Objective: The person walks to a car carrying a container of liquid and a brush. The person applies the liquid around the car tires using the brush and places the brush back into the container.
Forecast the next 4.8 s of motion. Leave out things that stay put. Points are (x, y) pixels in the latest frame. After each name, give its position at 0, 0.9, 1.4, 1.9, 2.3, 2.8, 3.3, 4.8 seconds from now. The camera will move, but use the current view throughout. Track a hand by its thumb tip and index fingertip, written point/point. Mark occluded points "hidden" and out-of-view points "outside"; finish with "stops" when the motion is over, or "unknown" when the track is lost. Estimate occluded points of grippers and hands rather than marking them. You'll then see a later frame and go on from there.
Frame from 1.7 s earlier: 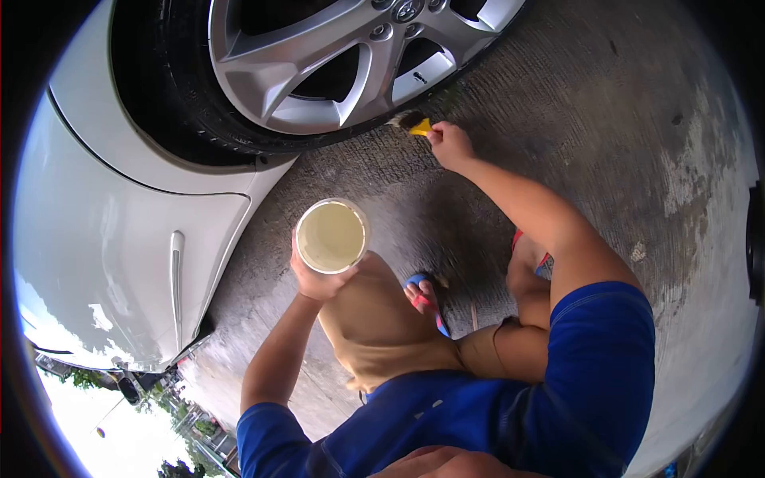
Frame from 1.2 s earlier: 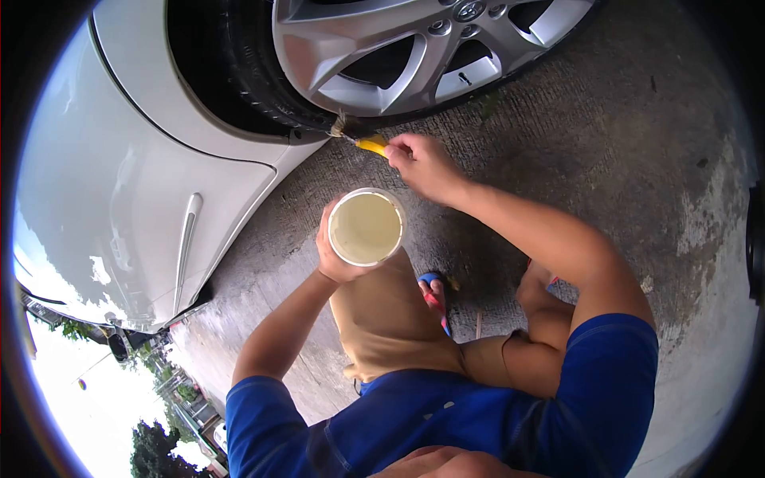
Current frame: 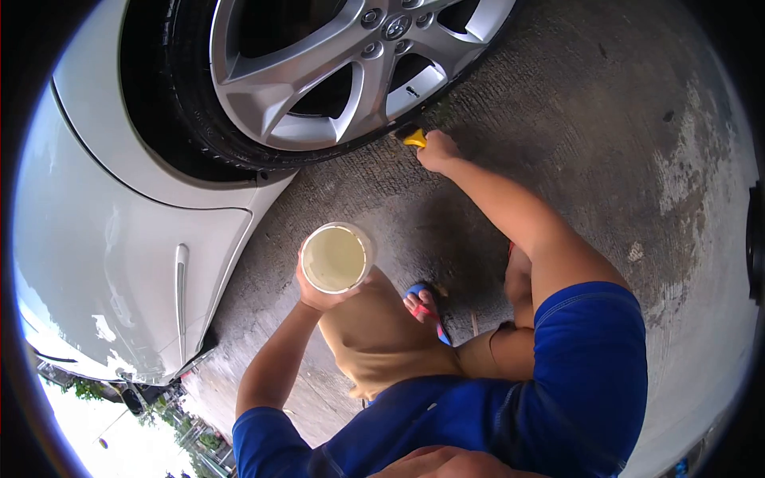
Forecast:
white plastic container: (336, 257) (339, 236) (382, 220) (493, 384) hidden hidden hidden hidden
yellow-handled paintbrush: (415, 139) (538, 27) hidden hidden hidden hidden hidden hidden
left hand: (361, 286)/(333, 242) (372, 267)/(341, 225) (400, 255)/(364, 195) (517, 427)/(479, 299) unknown
right hand: (416, 149)/(425, 145) (536, 40)/(544, 33) unknown

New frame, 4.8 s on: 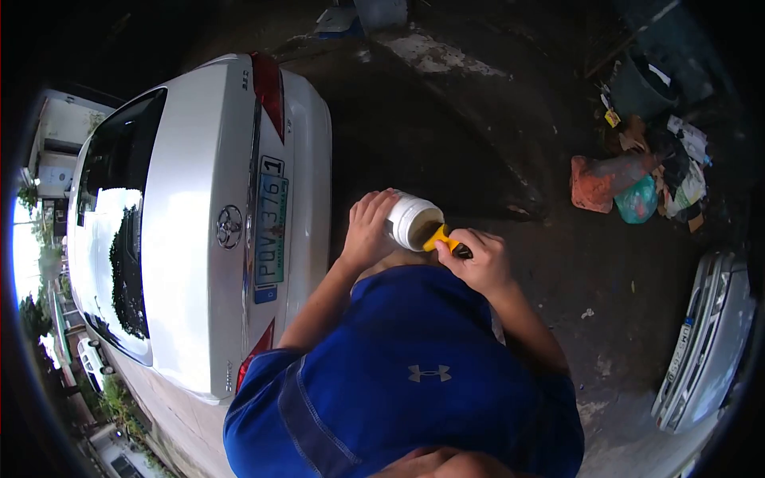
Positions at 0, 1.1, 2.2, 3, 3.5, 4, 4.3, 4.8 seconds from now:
white plastic container: (412, 222) (313, 29) (249, 41) (257, 62) (263, 72) (266, 95) stops
yellow-handled paintbrush: (440, 237) outside (237, 22) (206, 104) (203, 116) (239, 99) (203, 110) (206, 112)
left hand: (403, 234)/(396, 195) (324, 31)/(305, 31) (252, 36)/(246, 45) (257, 57)/(257, 69) (265, 69)/(261, 79) (266, 92)/(266, 100) stops
right hand: (438, 243)/(452, 238) outside (242, 16)/(240, 20) (209, 100)/(206, 102) (205, 112)/(205, 114) (241, 96)/(238, 98) (206, 107)/(205, 110) (207, 109)/(207, 112)

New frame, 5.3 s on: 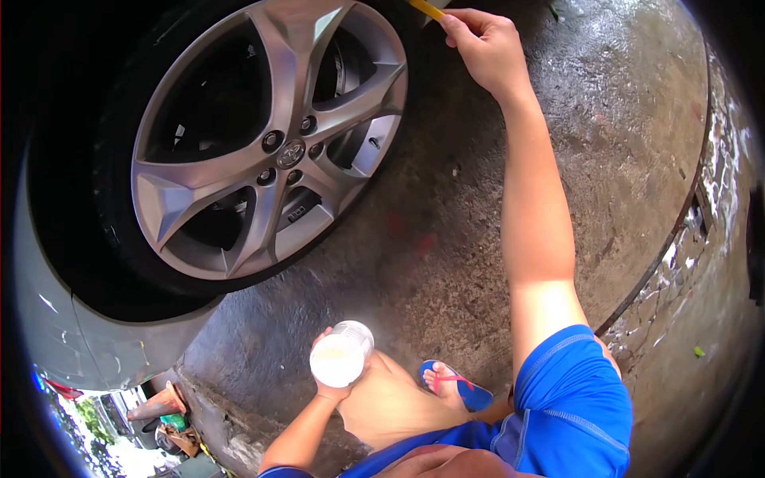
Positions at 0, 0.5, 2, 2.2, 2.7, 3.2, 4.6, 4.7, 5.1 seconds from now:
white plastic container: (341, 355) (343, 362) (322, 360) (320, 362) (324, 365) (334, 355) (341, 319) (342, 316) (337, 332)
yellow-handled paintbrush: (424, 8) (403, 181) (211, 321) (282, 295) (367, 222) (390, 191) (126, 243) (155, 305) outside
left hand: (366, 365)/(348, 334) (372, 370)/(345, 343) (343, 376)/(299, 352) (341, 380)/(298, 353) (343, 380)/(308, 357) (355, 370)/(322, 343) (358, 341)/(322, 305) (359, 339)/(323, 303) (358, 351)/(323, 317)
right hand: (446, 18)/(442, 15) (417, 173)/(414, 187) (225, 329)/(238, 336) (290, 298)/(300, 306) (366, 233)/(373, 239) (390, 202)/(399, 198) (148, 266)/(139, 237) (184, 311)/(154, 300) outside

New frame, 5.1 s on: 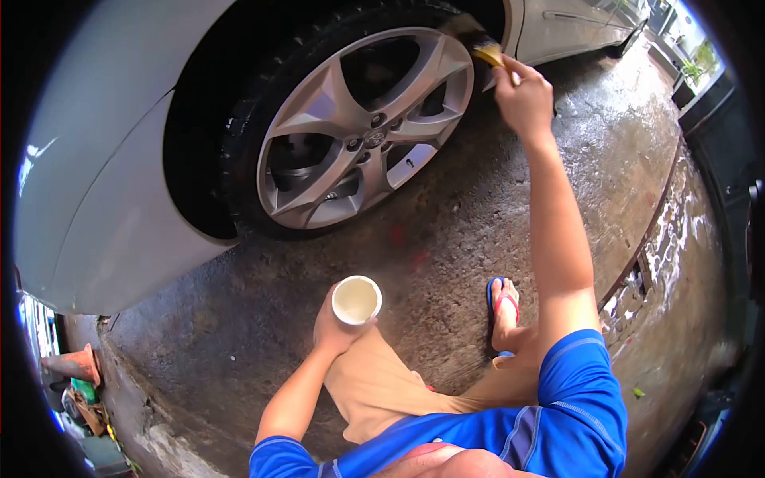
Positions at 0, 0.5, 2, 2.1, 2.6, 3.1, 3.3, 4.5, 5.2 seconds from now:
white plastic container: (356, 301) (359, 302) (344, 321) (343, 321) (341, 327) (338, 327) (332, 335) (330, 342) (327, 344)
yellow-handled paintbrush: (486, 53) (339, 102) (452, 173) (466, 157) (441, 180) (407, 212) (471, 156) (394, 218) (334, 247)
left hand: (375, 322)/(344, 285) (375, 324)/(347, 292) (368, 338)/(343, 315) (368, 339)/(341, 315) (365, 345)/(342, 319) (363, 345)/(338, 320) (355, 354)/(334, 328) (352, 358)/(328, 330) (350, 354)/(327, 333)
right hand: (498, 66)/(505, 55) (377, 128)/(374, 97) (458, 175)/(457, 184) (474, 156)/(472, 166) (449, 182)/(443, 192) (414, 211)/(413, 223) (474, 164)/(466, 172) (400, 220)/(391, 231) (348, 244)/(340, 260)

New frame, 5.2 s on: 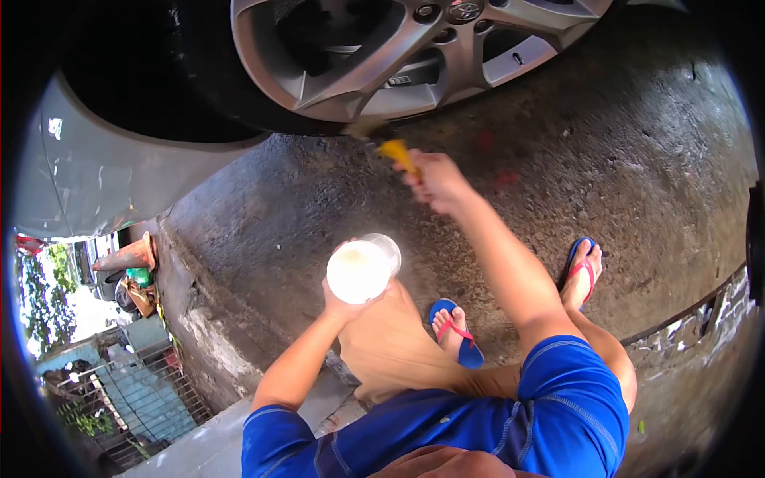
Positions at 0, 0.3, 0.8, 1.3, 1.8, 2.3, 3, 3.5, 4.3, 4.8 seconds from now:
white plastic container: (362, 269) (366, 270) (371, 250) (367, 236) (378, 225) (394, 223) (394, 223) (394, 222) (381, 239) (400, 268)
yellow-handled paintbrush: (393, 151) (436, 141) (263, 139) (154, 90) (256, 119) (236, 155) outside (189, 116) (256, 142) (548, 109)
left hand: (386, 287)/(366, 255) (388, 287)/(358, 245) (388, 276)/(355, 228) (381, 262)/(344, 218) (390, 256)/(356, 205) (407, 260)/(375, 202) (408, 259)/(375, 202) (409, 258)/(377, 203) (401, 268)/(370, 216) (421, 295)/(384, 239)
right hand: (412, 149)/(398, 169) (447, 147)/(431, 158) (284, 145)/(280, 182) (181, 78)/(175, 141) (261, 145)/(302, 141) (257, 166)/(279, 152) (259, 17)/outside (225, 148)/(224, 121) (292, 162)/(272, 143) (550, 128)/(557, 117)

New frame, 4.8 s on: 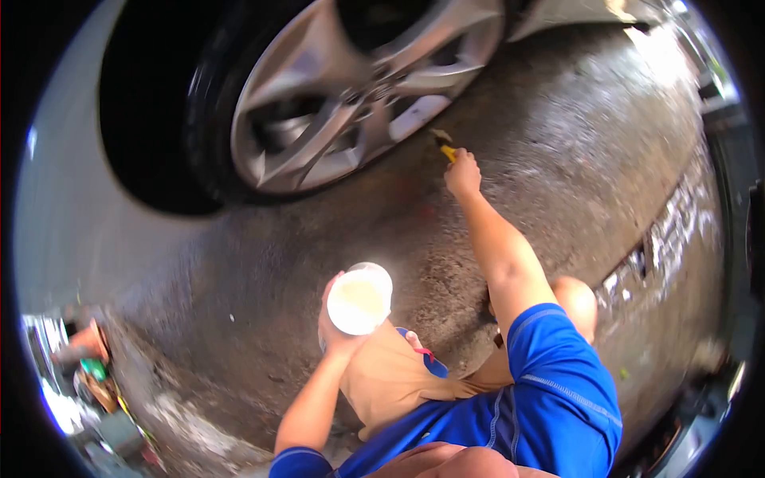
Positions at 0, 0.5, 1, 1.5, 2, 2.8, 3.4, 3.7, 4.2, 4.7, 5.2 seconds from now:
white plastic container: (360, 299) (610, 360) hidden hidden hidden hidden hidden hidden (684, 51) (674, 43) (673, 41)
yellow-handled paintbrush: (447, 149) (701, 359) hidden hidden hidden hidden hidden hidden hidden hidden hidden
left hand: (382, 316)/(342, 279) (589, 406)/(626, 310) unknown
right hand: (450, 164)/(455, 154) (691, 386)/(696, 374) unknown

